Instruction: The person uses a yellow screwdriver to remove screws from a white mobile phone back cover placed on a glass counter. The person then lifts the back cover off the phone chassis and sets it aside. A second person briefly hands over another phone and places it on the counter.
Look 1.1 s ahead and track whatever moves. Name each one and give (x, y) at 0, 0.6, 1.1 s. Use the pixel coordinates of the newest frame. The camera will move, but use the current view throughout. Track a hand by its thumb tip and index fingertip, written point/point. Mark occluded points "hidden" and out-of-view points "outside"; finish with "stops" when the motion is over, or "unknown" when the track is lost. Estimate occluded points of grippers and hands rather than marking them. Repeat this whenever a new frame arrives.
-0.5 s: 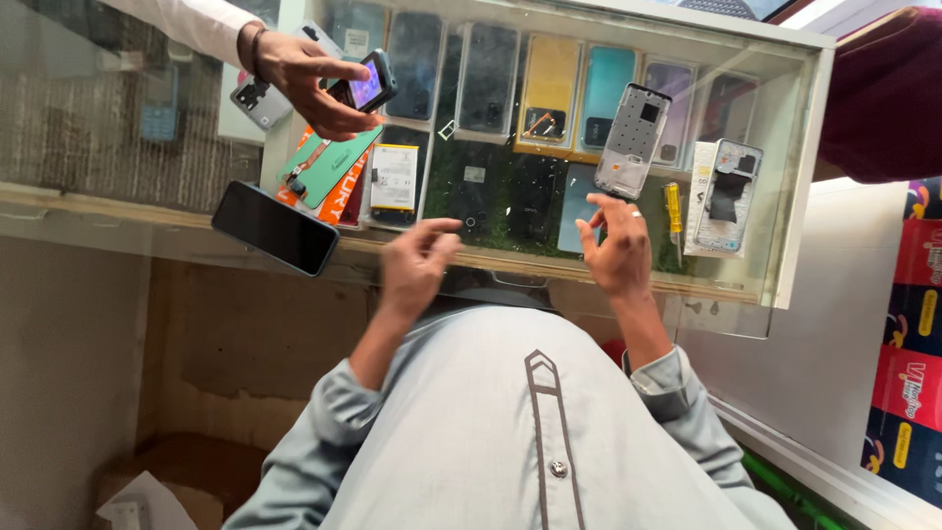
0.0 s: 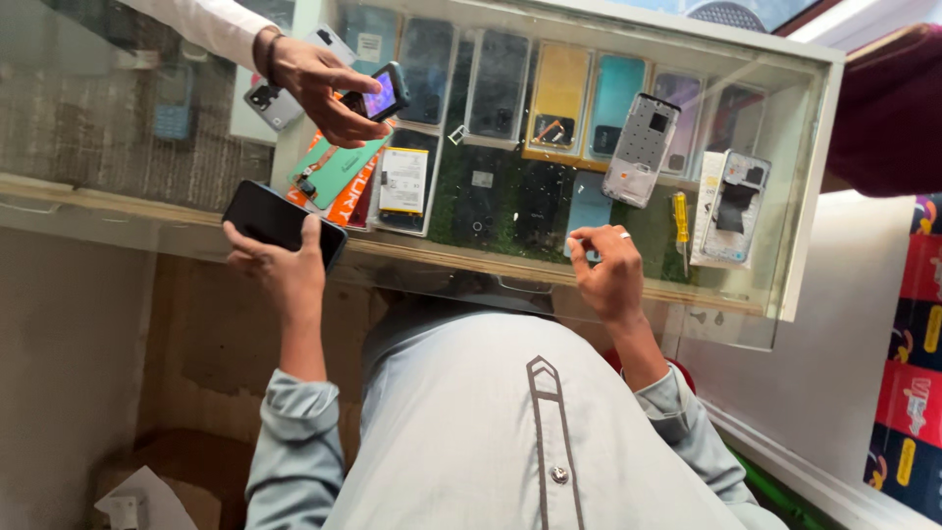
black smartphone: (283, 225) (271, 237) (244, 227)
left hand: (315, 219)/(220, 224) (302, 233)/(208, 231) (282, 229)/(182, 226)

